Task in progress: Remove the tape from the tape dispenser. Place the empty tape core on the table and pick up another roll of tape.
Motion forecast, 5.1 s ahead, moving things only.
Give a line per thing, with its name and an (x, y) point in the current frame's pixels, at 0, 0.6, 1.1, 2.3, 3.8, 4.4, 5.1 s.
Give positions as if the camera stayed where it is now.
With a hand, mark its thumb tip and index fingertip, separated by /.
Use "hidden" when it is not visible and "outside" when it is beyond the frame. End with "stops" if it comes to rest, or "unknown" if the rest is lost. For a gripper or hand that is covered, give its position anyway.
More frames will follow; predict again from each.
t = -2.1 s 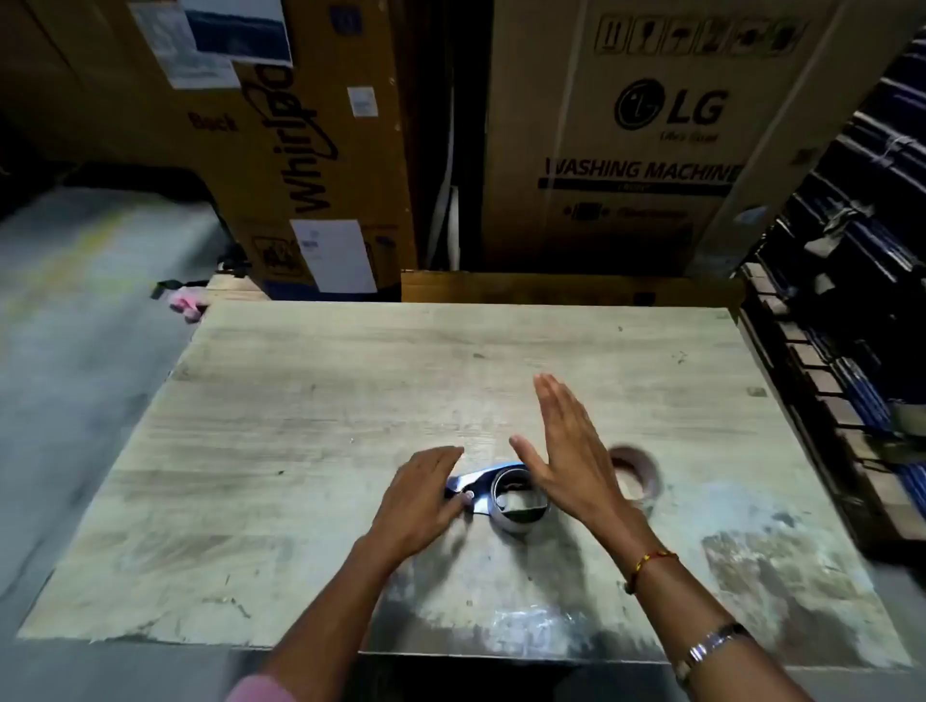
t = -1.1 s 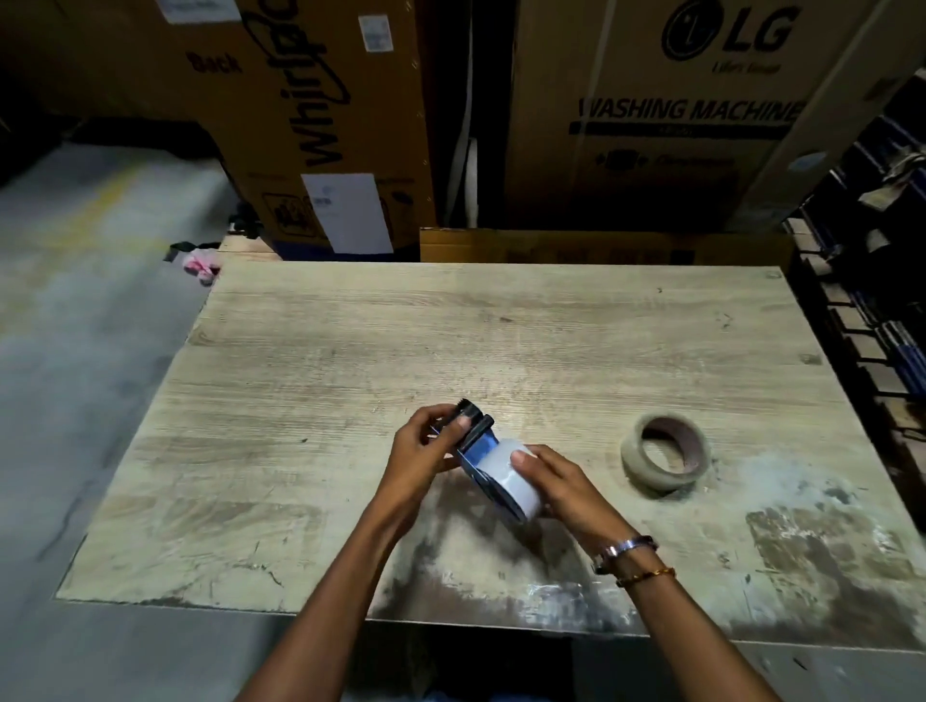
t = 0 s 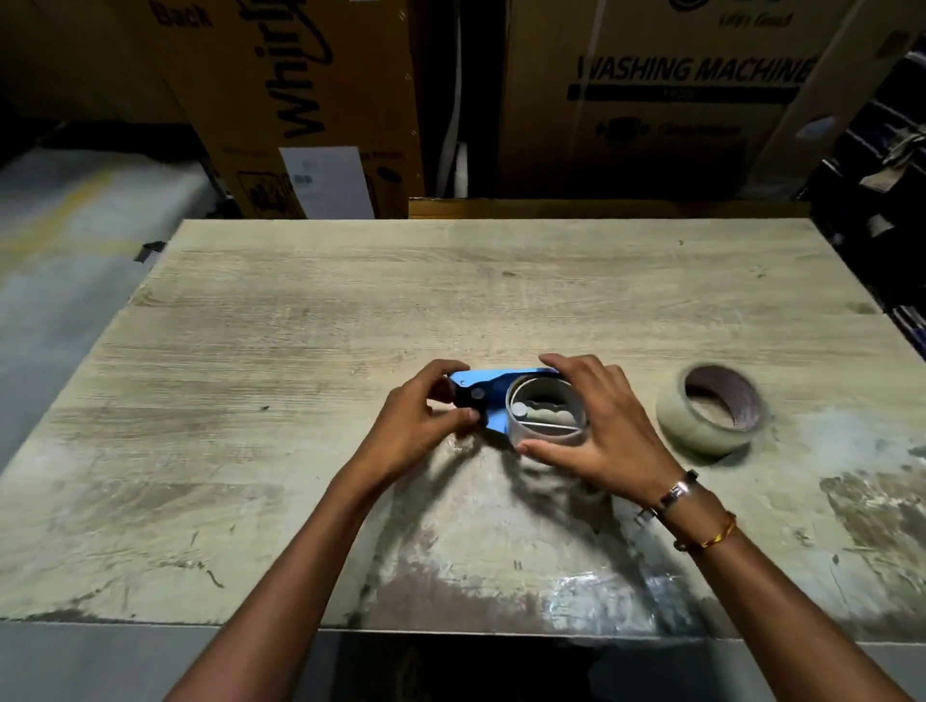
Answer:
blue tape dispenser: (502, 398) (497, 399) (500, 458) (485, 459) (491, 456) (481, 445) (459, 487)
empty white tape core: (546, 412) (530, 418) (532, 479) (531, 492) (542, 488) (580, 488) (624, 634)
left hand: (473, 415)/(469, 374) (473, 409)/(454, 372) (482, 459)/(454, 434) (482, 464)/(433, 450) (478, 476)/(459, 436) (463, 460)/(434, 422) (524, 552)/(517, 506)
right hand: (520, 446)/(538, 358) (516, 447)/(547, 348) (520, 498)/(539, 409) (511, 518)/(545, 429) (517, 511)/(556, 439) (563, 515)/(599, 424) (612, 671)/(642, 541)

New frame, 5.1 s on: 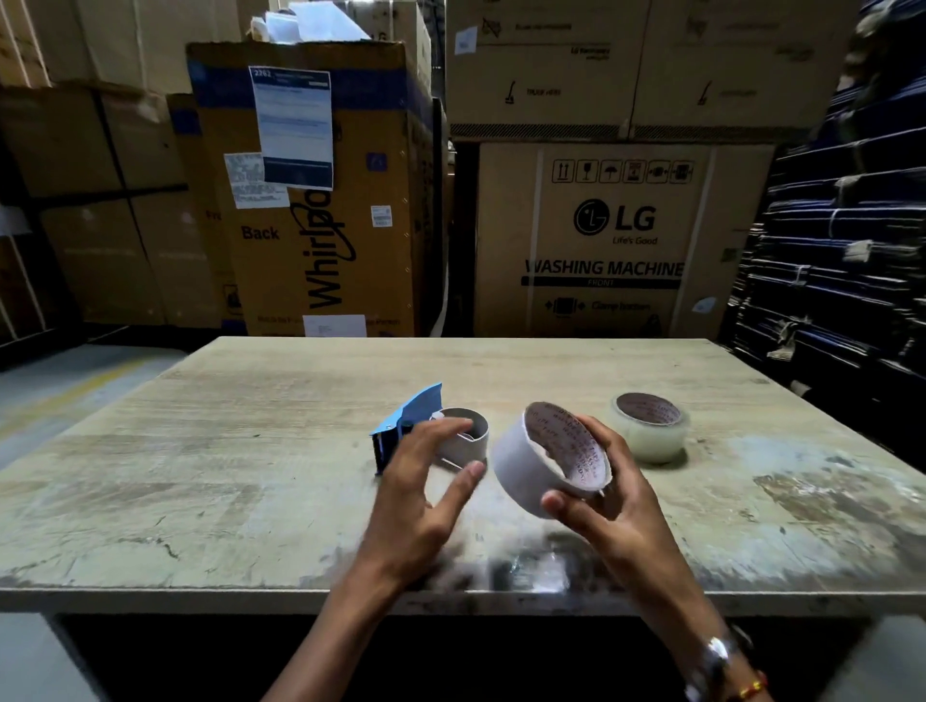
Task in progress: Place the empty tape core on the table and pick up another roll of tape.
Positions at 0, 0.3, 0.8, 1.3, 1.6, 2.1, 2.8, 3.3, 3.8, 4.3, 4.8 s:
empty white tape core: (551, 459) (558, 475) (527, 451) (526, 458) (525, 464) (515, 463) (531, 474) (530, 462) (519, 467) (521, 463) (563, 466)
left hand: (478, 467)/(472, 430) (516, 506)/(517, 436) (510, 482)/(492, 416) (489, 479)/(495, 427) (495, 476)/(489, 447) (468, 454)/(476, 463) (492, 477)/(488, 467) (488, 469)/(495, 436) (499, 499)/(481, 449) (512, 502)/(486, 419) (562, 499)/(533, 441)
right hand: (547, 500)/(565, 418) (539, 523)/(586, 433) (529, 501)/(552, 413) (555, 488)/(573, 424) (563, 482)/(562, 441) (548, 495)/(548, 439) (586, 457)/(555, 460) (569, 473)/(559, 441) (543, 500)/(563, 427) (535, 504)/(549, 443) (572, 497)/(590, 443)

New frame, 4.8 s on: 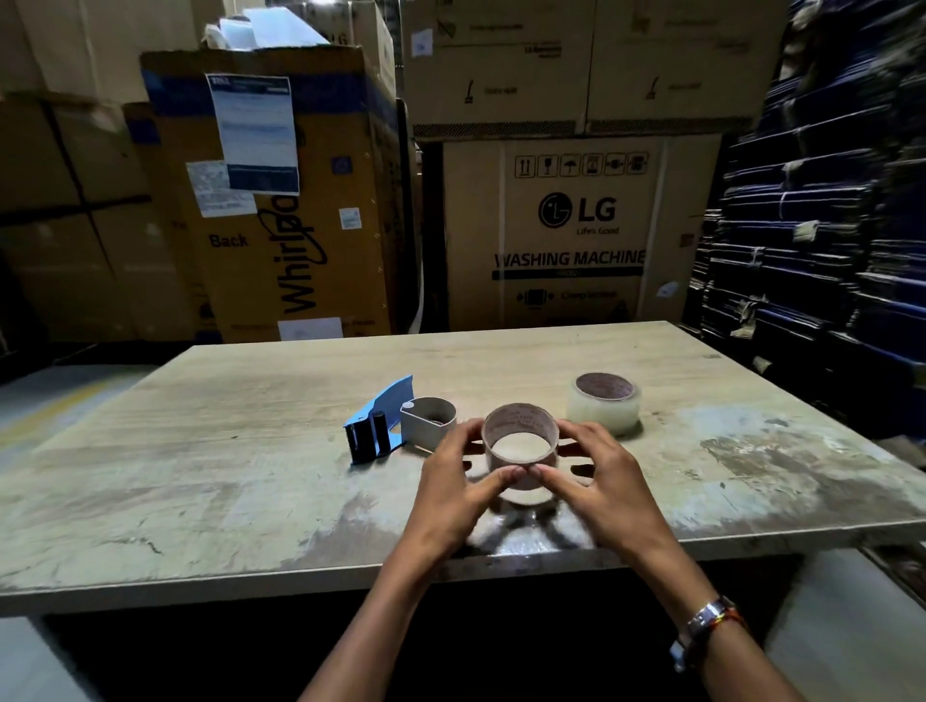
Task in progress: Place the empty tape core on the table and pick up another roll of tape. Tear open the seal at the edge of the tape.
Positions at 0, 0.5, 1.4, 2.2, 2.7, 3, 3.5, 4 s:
empty white tape core: (521, 440) (648, 448) (667, 460) stops
clear tape roll: (603, 402) (603, 402) (608, 399) (546, 413) (494, 438) (501, 437) (497, 449) (495, 453)
left hand: (522, 471)/(495, 420) (645, 466)/(620, 417) (614, 423)/(597, 383) (539, 438)/(536, 407) (464, 450)/(451, 401) (475, 469)/(466, 438) (458, 428)/(457, 436) (453, 429)/(472, 426)
right hand: (532, 468)/(547, 418) (655, 470)/(676, 421) (709, 428)/(709, 413) (607, 425)/(619, 378) (485, 469)/(527, 399) (482, 466)/(535, 400) (492, 485)/(526, 407) (495, 486)/(524, 408)

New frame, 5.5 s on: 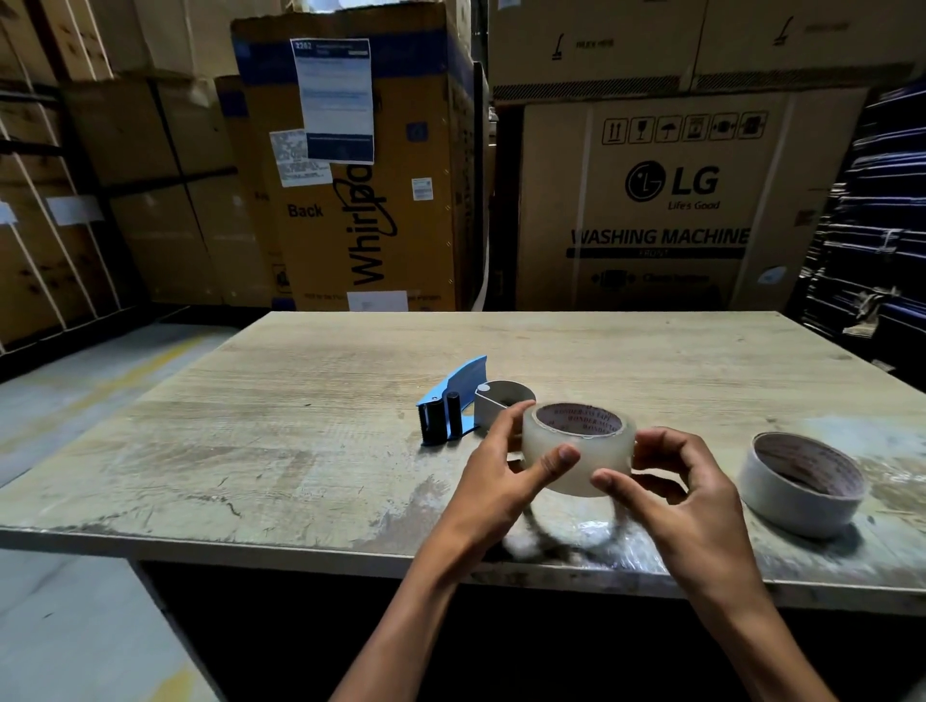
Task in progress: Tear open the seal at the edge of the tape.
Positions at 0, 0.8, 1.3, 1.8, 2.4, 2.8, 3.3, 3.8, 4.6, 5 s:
clear tape roll: (577, 447) (584, 426) (596, 439) (596, 451) (588, 448) (570, 451) (578, 449) (592, 471) (570, 479) (574, 492)
left hand: (577, 450)/(544, 404) (585, 487)/(544, 397) (567, 454)/(547, 405) (577, 478)/(551, 410) (544, 444)/(543, 413) (530, 447)/(532, 423) (549, 450)/(530, 429) (545, 437)/(550, 430) (549, 453)/(544, 431) (542, 457)/(562, 427)
right hand: (605, 482)/(632, 440) (598, 482)/(631, 428) (642, 452)/(633, 415) (635, 451)/(634, 428) (624, 470)/(635, 418) (584, 491)/(622, 459) (611, 473)/(631, 429) (644, 455)/(636, 437) (621, 476)/(620, 448) (609, 467)/(586, 433)

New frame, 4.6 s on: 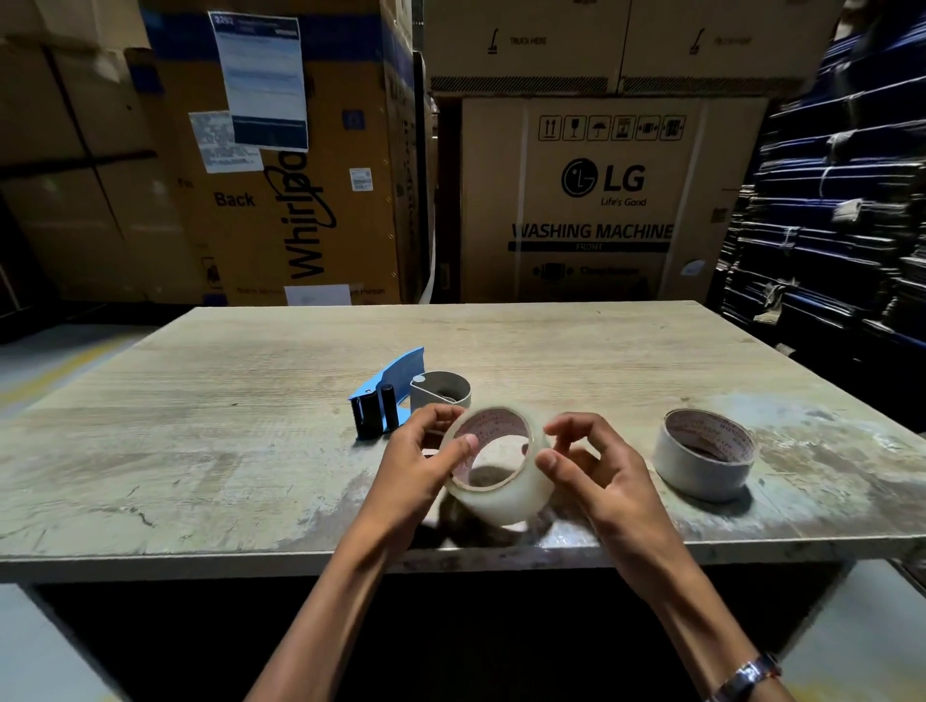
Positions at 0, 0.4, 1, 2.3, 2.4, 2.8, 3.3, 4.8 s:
clear tape roll: (498, 463) (501, 475) (499, 440) (490, 463) stops
left hand: (479, 439)/(475, 419) (471, 443)/(491, 413) (477, 436)/(489, 401) (518, 511)/(488, 486) (514, 510)/(484, 482) (508, 509)/(479, 482) (508, 508)/(477, 484) (502, 513)/(478, 485)
right hand: (541, 456)/(544, 430) (529, 448)/(512, 417) (529, 450)/(524, 397) (531, 475)/(516, 466) (535, 476)/(516, 464) (528, 480)/(512, 463) (533, 487)/(513, 462) (529, 503)/(509, 461)

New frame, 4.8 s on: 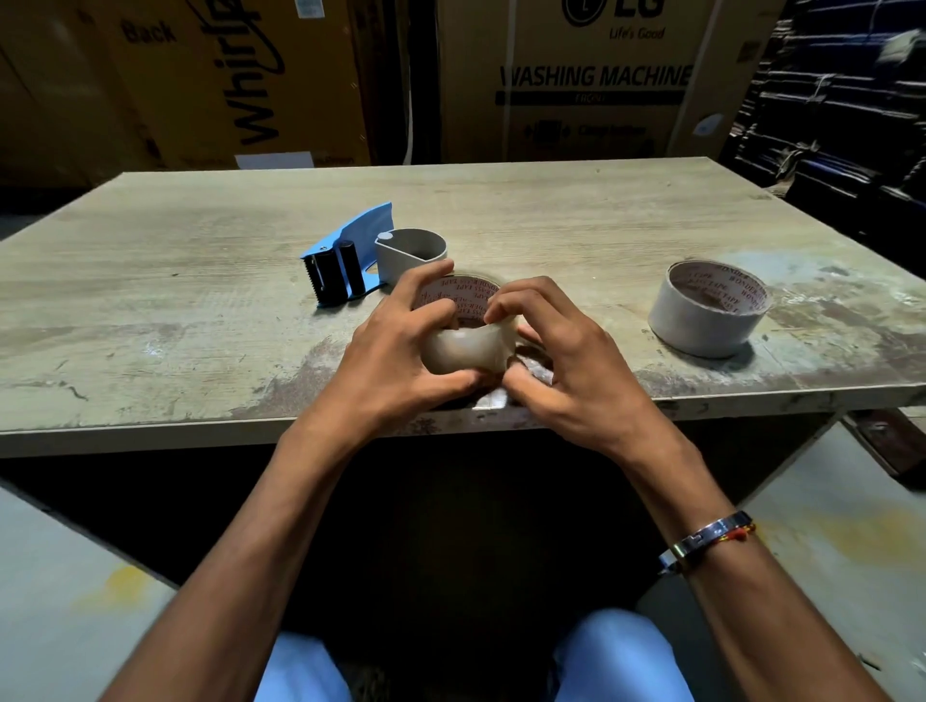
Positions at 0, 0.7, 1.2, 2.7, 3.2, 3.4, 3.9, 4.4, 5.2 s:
clear tape roll: (464, 326) (464, 324) (464, 325) (449, 292) (442, 284) (423, 263) (515, 299) (512, 300) (508, 290)
left hand: (482, 374)/(454, 346) (480, 372)/(448, 352) (479, 370)/(449, 352) (480, 333)/(438, 323) (459, 300)/(451, 272) (409, 250)/(435, 256) (469, 290)/(434, 244) (460, 274)/(455, 284) (461, 259)/(457, 268)
right hand: (511, 363)/(490, 319) (503, 362)/(488, 320) (510, 337)/(490, 321) (491, 315)/(496, 311) (506, 270)/(500, 282) (457, 292)/(463, 267) (516, 317)/(512, 298) (507, 311)/(502, 304) (491, 261)/(500, 300)

